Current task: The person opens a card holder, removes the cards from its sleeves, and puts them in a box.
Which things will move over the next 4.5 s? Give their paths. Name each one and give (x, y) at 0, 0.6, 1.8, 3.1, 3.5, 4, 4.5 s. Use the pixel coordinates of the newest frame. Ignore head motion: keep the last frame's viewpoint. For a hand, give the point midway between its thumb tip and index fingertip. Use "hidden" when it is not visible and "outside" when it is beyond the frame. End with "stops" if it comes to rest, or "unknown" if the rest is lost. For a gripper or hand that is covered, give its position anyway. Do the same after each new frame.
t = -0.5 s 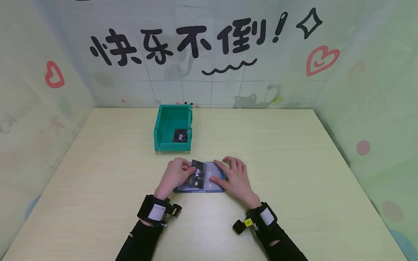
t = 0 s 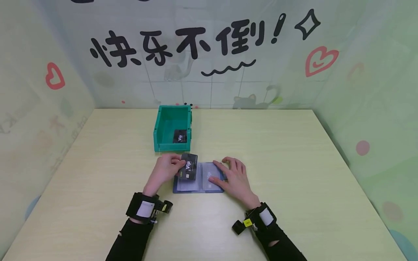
black VIP card: (188, 167) (178, 143) (181, 133) stops
left hand: (182, 160) (170, 139) (178, 133) (201, 176) (203, 174) (191, 161) (200, 168)

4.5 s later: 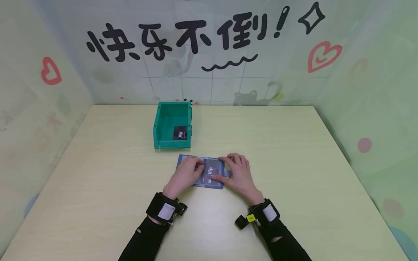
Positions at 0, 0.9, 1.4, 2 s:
black VIP card: (210, 172) (204, 172) (200, 172) (185, 153)
left hand: (201, 165) (196, 168) (192, 167) (178, 147)

